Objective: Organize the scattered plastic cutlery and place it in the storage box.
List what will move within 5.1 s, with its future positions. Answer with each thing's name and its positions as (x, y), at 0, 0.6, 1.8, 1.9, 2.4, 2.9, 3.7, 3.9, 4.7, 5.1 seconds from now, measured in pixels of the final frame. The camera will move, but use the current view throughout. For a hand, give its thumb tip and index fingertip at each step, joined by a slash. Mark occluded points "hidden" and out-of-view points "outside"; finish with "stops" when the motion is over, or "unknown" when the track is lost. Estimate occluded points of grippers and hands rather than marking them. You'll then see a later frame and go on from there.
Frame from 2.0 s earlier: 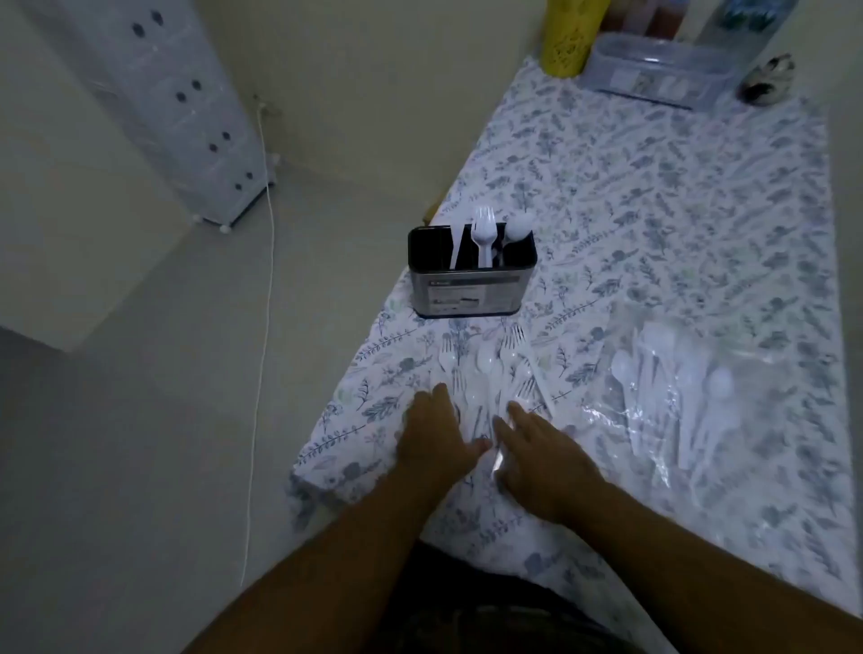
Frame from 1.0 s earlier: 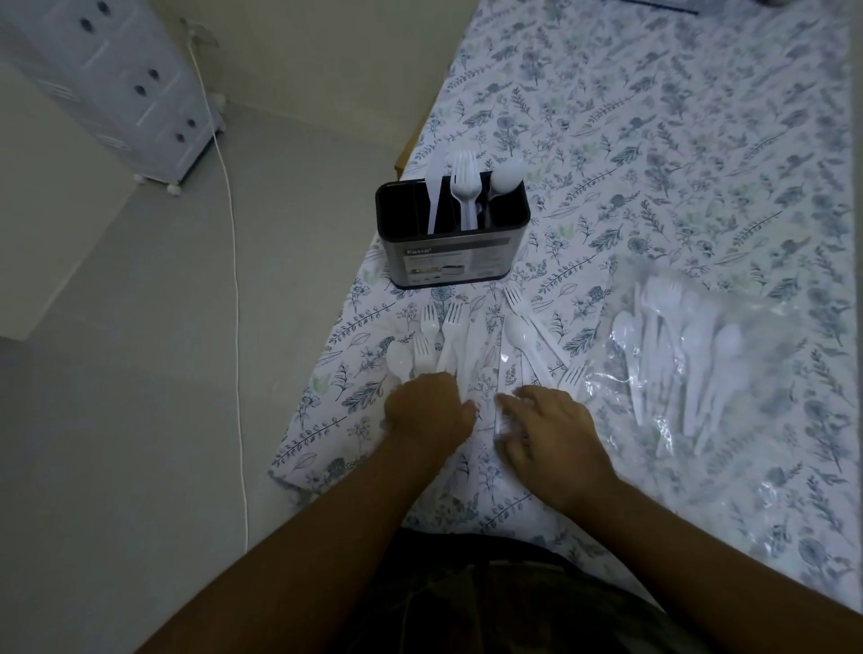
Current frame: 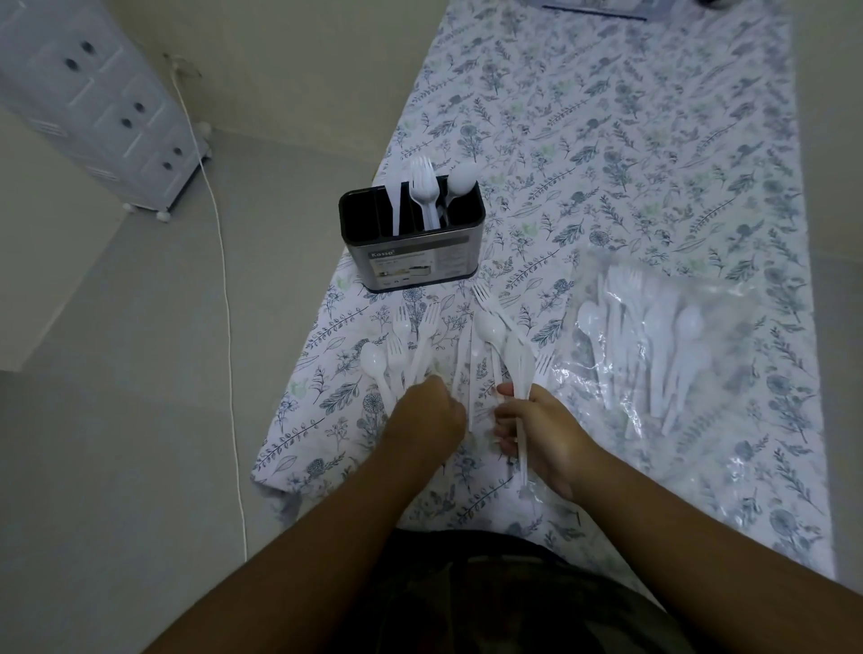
bunch of white plastic knives: (519, 402) (535, 412) (542, 422) (546, 429) (524, 419) (569, 406) (535, 393) (525, 410) (489, 412) (499, 427)
white plastic spoon: (379, 372) (379, 372) (379, 372) (379, 372) (379, 372) (379, 372) (379, 372) (379, 372) (345, 365) (355, 390)
white plastic spoon: (494, 337) (494, 337) (494, 337) (494, 337) (469, 377) (465, 399) stops
left hand: (452, 393)/(446, 403) (460, 408)/(456, 422) (494, 386)/(500, 364) (491, 390)/(494, 360) (455, 406)/(445, 389) (455, 417)/(450, 397) (468, 438)/(468, 433) (427, 419)/(412, 389) (383, 399)/(371, 390) (397, 397)/(382, 401)
right hand: (499, 406)/(492, 395) (516, 409)/(512, 411) (524, 407)/(519, 412) (528, 410)/(522, 414) (498, 410)/(494, 408) (553, 385)/(548, 392) (521, 405)/(509, 397) (505, 406)/(496, 402) (470, 420)/(460, 409) (466, 418)/(469, 423)

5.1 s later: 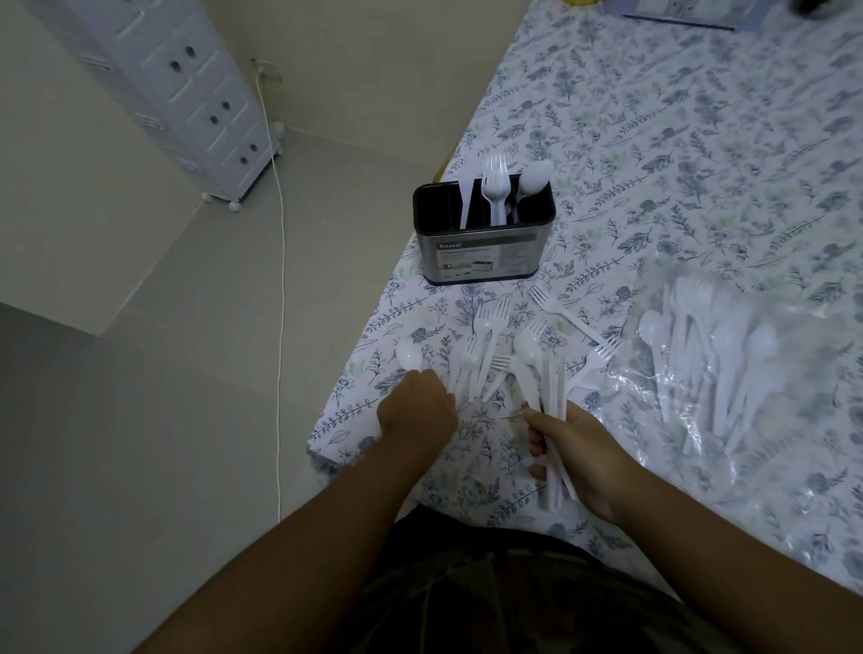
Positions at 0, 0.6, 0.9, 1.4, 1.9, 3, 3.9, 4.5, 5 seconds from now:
bunch of white plastic knives: (552, 425) (556, 429) (559, 428) (533, 424) (557, 430) (613, 436) (560, 417) (514, 270) (474, 175)
white plastic spoon: hidden hidden hidden hidden (447, 369) (470, 369) stops
left hand: (449, 386)/(434, 389) (457, 383)/(443, 377) (446, 368)/(446, 384) (514, 406)/(511, 422) (449, 399)/(436, 372) (538, 418)/(531, 363) (556, 414)/(560, 395) (511, 270)/(508, 249) (463, 183)/(469, 179)
right hand: (520, 412)/(523, 417) (529, 408)/(521, 413) (531, 409)/(528, 414) (515, 401)/(500, 399) (532, 416)/(532, 415) (590, 430)/(586, 411) (562, 406)/(549, 416) (521, 267)/(509, 264) (478, 184)/(477, 206)

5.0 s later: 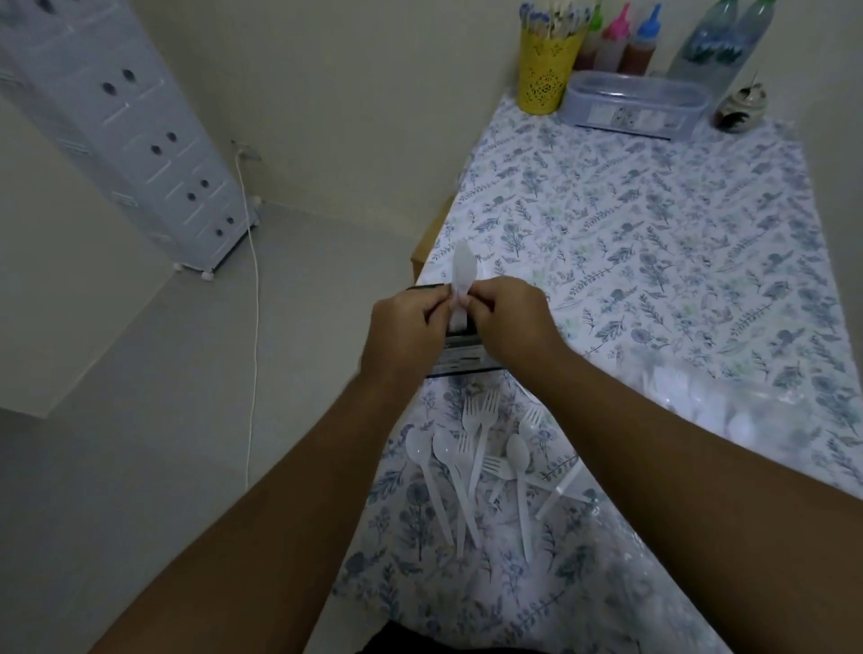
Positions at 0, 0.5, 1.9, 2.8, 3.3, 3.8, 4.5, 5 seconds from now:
white plastic fork: (527, 429) (527, 429) (527, 429) (527, 429) (527, 429) (527, 429) (527, 429) (514, 443)
white plastic fork: (526, 479) (526, 479) (526, 479) (526, 479) (526, 479) (516, 481) (556, 522) hidden
bunch of white plastic forks: (475, 445) (475, 445) (553, 525) (575, 535) (560, 528) (585, 526) (569, 518) (601, 535)
left hand: (452, 297)/(456, 291) (473, 455)/(452, 458) (453, 485)/(447, 482) (466, 470)/(457, 471) (542, 541)/(544, 563) (495, 476)/(490, 461) (534, 455)/(533, 465) (509, 484)/(495, 468)
right hand: (465, 296)/(465, 317) (510, 441)/(507, 458) (533, 488)/(519, 498) (554, 512)/(539, 509) (546, 488)/(525, 504) (563, 518)/(556, 530) (546, 489)/(544, 515) (583, 511)/(566, 532)

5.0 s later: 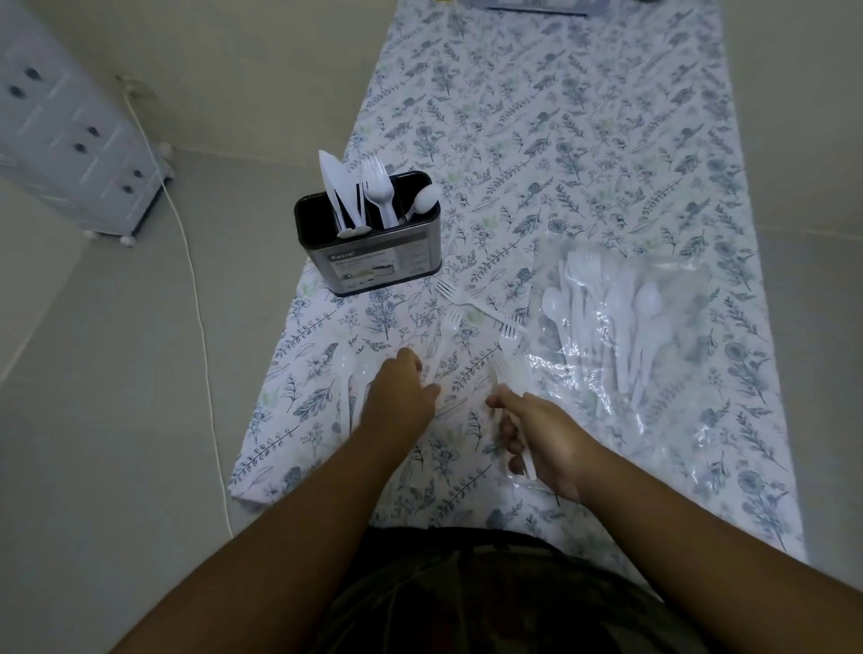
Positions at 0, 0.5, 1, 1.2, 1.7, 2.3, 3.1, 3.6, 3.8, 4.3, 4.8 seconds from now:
white plastic fork: (475, 303) (475, 303) (475, 303) (475, 303) (475, 303) (462, 331) hidden hidden hidden hidden hidden
white plastic fork: (441, 345) (504, 412) hidden hidden hidden hidden hidden hidden hidden hidden hidden
bunch of white plastic forks: (516, 409) (519, 405) (557, 417) (562, 419) (535, 399) (550, 403) (496, 399) (480, 383) (453, 310) (377, 162) (377, 191)
left hand: (434, 381)/(419, 369) (492, 433)/(499, 425) (509, 353)/(495, 354) (501, 354)/(494, 360) (524, 383)/(528, 388) (471, 353)/(470, 359) (490, 379)/(485, 369) (479, 379)/(472, 357) (443, 303)/(442, 276) (364, 166)/(362, 143) (330, 246)/(331, 239)
right hand: (497, 390)/(486, 412) (504, 384)/(490, 398) (535, 403)/(544, 417) (541, 404)/(549, 415) (524, 382)/(515, 390) (531, 390)/(528, 398) (495, 380)/(476, 400) (482, 383)/(474, 402) (453, 308)/(439, 303) (379, 166)/(365, 154) (419, 237)/(416, 230)

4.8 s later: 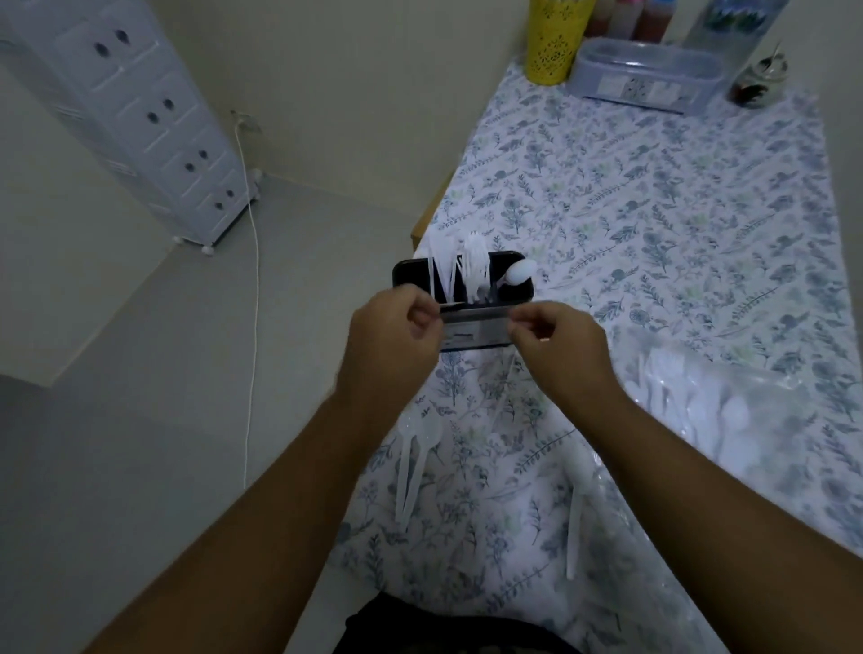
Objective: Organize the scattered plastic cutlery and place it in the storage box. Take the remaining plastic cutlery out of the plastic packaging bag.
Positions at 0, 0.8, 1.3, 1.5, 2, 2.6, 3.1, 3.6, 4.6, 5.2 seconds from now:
white plastic spoon: (405, 461) (550, 501) (651, 558) (638, 541) (575, 491) (549, 385) (524, 246) (500, 266) stops
white plastic spoon: (421, 461) (550, 501) (652, 559) (640, 542) (578, 493) (553, 387) (527, 244) hidden hidden hidden
white plastic spoon: (576, 510) (575, 494) (574, 485) (573, 507) (576, 491) (552, 386) (527, 244) hidden hidden hidden
clear plastic bag of cutlery: (694, 425) (694, 425) (694, 425) (694, 425) (694, 425) (694, 425) (694, 425) (694, 425) (728, 455) (706, 458)
left hand: (431, 322)/(434, 315) (553, 502)/(528, 534) (590, 485)/(576, 465) (582, 481)/(581, 488) (581, 453)/(561, 453) (562, 373)/(562, 339) (523, 230)/(529, 204) (554, 308)/(558, 295) (572, 575)/(592, 526) (570, 602)/(579, 541)
right hand: (515, 323)/(511, 313) (549, 481)/(537, 491) (657, 541)/(636, 529) (645, 535)/(621, 513) (593, 472)/(574, 441) (568, 382)/(568, 355) (542, 246)/(547, 233) (583, 335)/(575, 332) (636, 548)/(636, 553) (611, 541)/(616, 553)

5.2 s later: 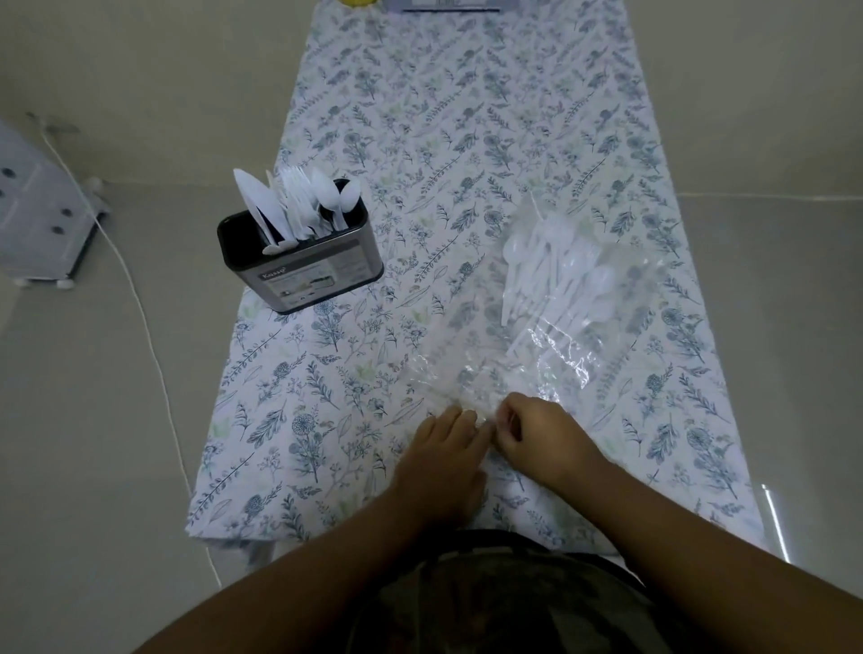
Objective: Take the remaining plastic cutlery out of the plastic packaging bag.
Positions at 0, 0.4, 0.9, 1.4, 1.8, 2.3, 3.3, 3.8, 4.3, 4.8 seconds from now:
clear plastic bag of cutlery: (542, 317) (540, 318) (527, 331) (500, 354) (482, 353) (499, 349) (501, 404) (539, 389) (559, 402) (537, 387)
left hand: (477, 484)/(478, 431) (481, 474)/(492, 419) (458, 457)/(467, 433) (444, 389)/(438, 403) (391, 393)/(392, 385) (468, 378)/(458, 358) (458, 416)/(458, 383) (414, 407)/(416, 396) (423, 414)/(424, 412) (389, 370)/(417, 380)
right hand: (498, 419)/(505, 429) (515, 401)/(514, 408) (513, 404)/(516, 403) (550, 331)/(534, 319) (556, 340)/(547, 300) (551, 332)/(552, 332) (539, 402)/(535, 386) (503, 363)/(514, 365) (526, 374)/(524, 370) (406, 448)/(456, 446)

